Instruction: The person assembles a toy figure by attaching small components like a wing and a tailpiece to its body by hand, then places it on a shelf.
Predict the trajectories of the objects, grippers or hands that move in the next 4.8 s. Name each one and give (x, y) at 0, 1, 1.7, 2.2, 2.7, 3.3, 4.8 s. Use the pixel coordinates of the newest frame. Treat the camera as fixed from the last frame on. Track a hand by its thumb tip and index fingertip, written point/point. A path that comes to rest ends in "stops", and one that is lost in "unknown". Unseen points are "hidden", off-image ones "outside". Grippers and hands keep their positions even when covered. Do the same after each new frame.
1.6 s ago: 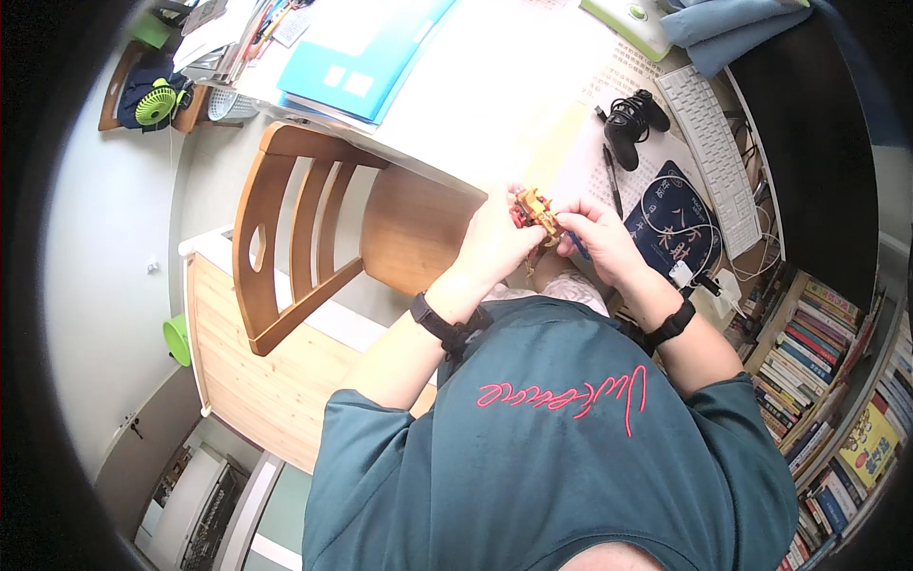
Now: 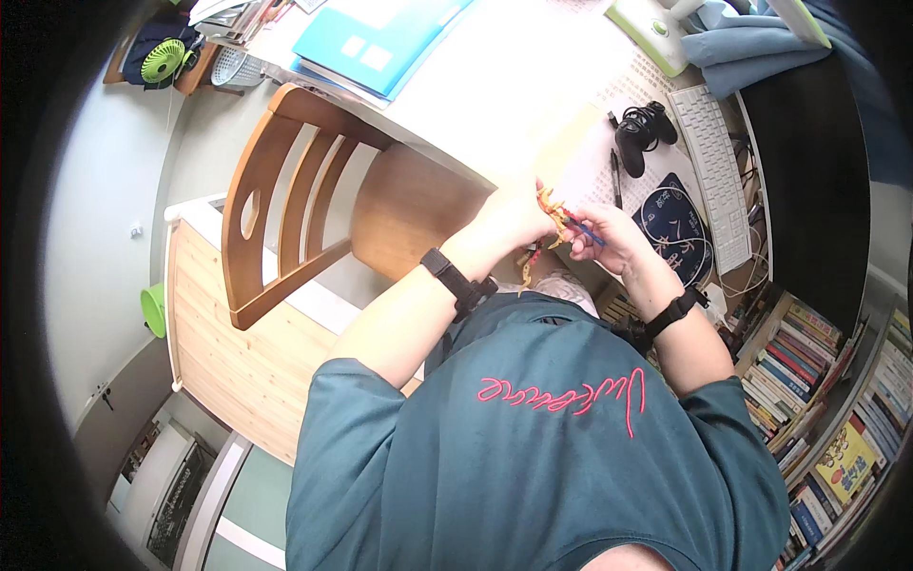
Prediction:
red and gold toy robot figure: (551, 214) (551, 202) (553, 196) (551, 192) (557, 194) (554, 199) (625, 241)
long blue toy piece: (582, 228) hidden hidden hidden (582, 208) (586, 214) (737, 348)
left hand: (555, 227)/(540, 192) (555, 214)/(538, 175) (557, 209)/(542, 165) (557, 207)/(541, 162) (548, 213)/(546, 160) (537, 212)/(550, 171) (621, 241)/(633, 228)
right hand: (575, 205)/(565, 214) (569, 213)/(573, 212) (575, 207)/(574, 206) (571, 210)/(572, 202) (578, 212)/(580, 200) (579, 216)/(581, 203) (727, 359)/(733, 353)

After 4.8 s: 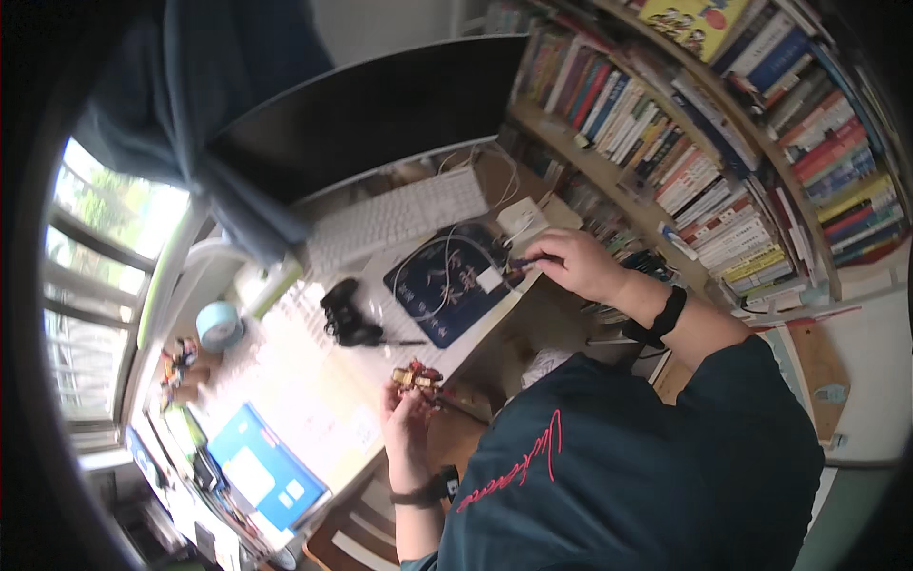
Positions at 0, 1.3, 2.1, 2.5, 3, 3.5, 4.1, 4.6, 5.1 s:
red and gold toy robot figure: (418, 381) (482, 257) (449, 301) (496, 220) (472, 246) (484, 232) (530, 245) (582, 273) (648, 274)
left hand: (415, 389)/(409, 370) (466, 280)/(476, 261) (442, 304)/(445, 275) (478, 230)/(476, 203) (458, 261)/(447, 228) (478, 264)/(464, 223) (521, 281)/(504, 213) (571, 299)/(566, 247) (642, 282)/(634, 242)

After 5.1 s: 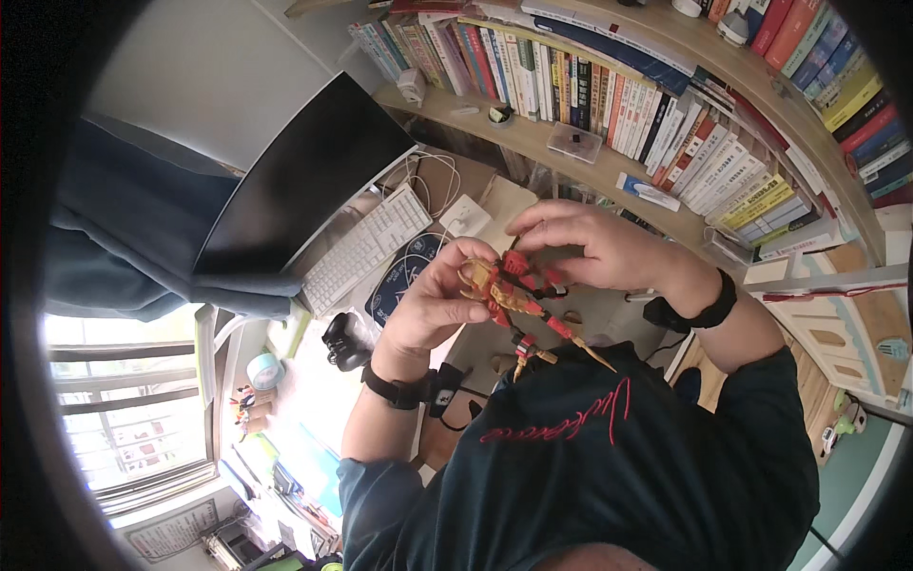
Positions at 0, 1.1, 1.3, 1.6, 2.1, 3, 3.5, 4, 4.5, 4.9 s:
red and gold toy robot figure: (509, 290) (521, 248) (525, 256) (526, 268) (526, 228) (513, 176) (509, 184) (472, 219) (367, 280) (240, 258)
left hand: (485, 310)/(489, 252) (491, 259)/(497, 213) (493, 269)/(504, 219) (503, 286)/(515, 227) (495, 250)/(496, 203) (512, 197)/(479, 170) (509, 203)/(473, 171) (468, 244)/(437, 197) (337, 287)/(343, 247) (220, 284)/(225, 225)
right hand: (557, 261)/(520, 246) (565, 254)/(551, 241) (573, 256)/(550, 241) (573, 257)/(554, 240) (594, 212)/(578, 180) (564, 212)/(540, 209) (558, 229)/(536, 222) (604, 272)/(593, 263) (700, 372)/(699, 367) (778, 413)/(784, 415)

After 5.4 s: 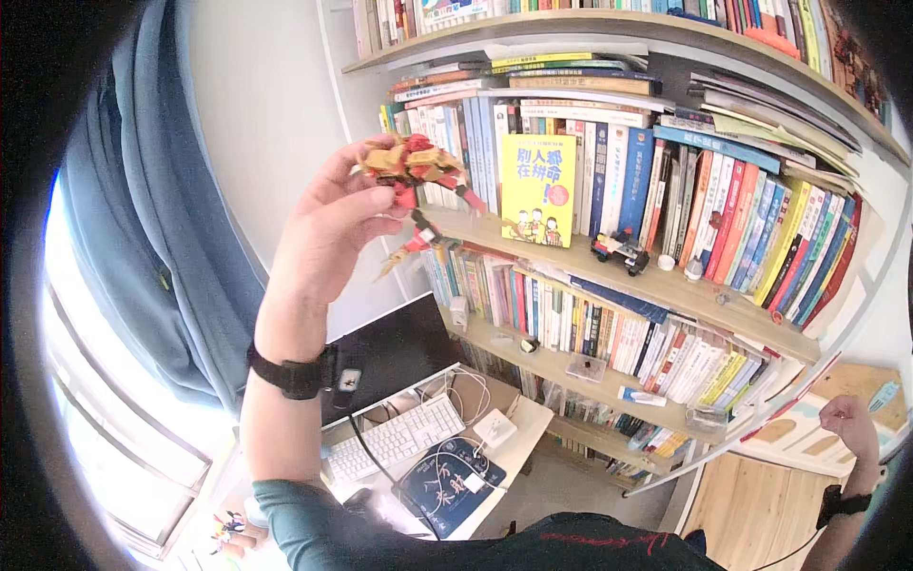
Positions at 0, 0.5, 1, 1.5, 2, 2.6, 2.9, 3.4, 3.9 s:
red and gold toy robot figure: (411, 168) (548, 164) (532, 169) (516, 238) (493, 255) (544, 270) (562, 279) (556, 292) (552, 297)
long blue toy piece: (683, 16) (683, 16) (683, 16) (695, 21) (684, 11) (623, 202) (604, 239) (584, 254) (580, 260)
left hand: (385, 186)/(391, 139) (542, 185)/(527, 124) (518, 204)/(508, 141) (498, 265)/(492, 205) (476, 278)/(472, 226) (531, 289)/(530, 240) (549, 299)/(550, 251) (550, 314)/(545, 264) (549, 316)/(547, 269)
right hand: (825, 421)/(828, 416) (847, 357)/(852, 340) (849, 274)/(849, 263) (736, 30)/(742, 25) (712, 7)/(719, 10) (646, 163)/(633, 158) (615, 201)/(602, 196) (583, 216)/(570, 211) (576, 223)/(569, 223)

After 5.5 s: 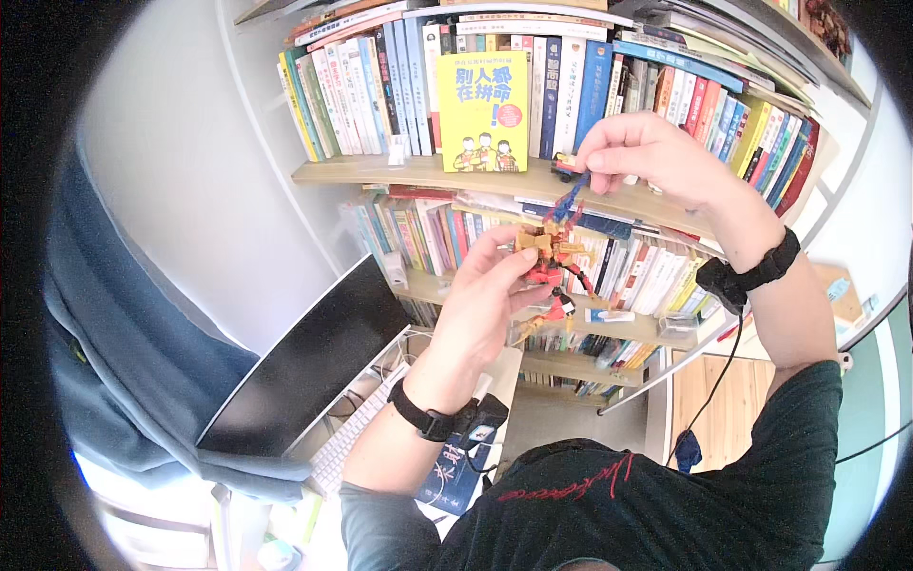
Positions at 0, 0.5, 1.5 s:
red and gold toy robot figure: (548, 251) (558, 267) (548, 287)
long blue toy piece: (568, 200) (582, 233) (562, 255)
left hand: (530, 247)/(530, 230) (539, 260)/(540, 240) (531, 271)/(541, 250)
right hand: (589, 156)/(581, 167) (591, 189)/(583, 199) (576, 213)/(572, 224)

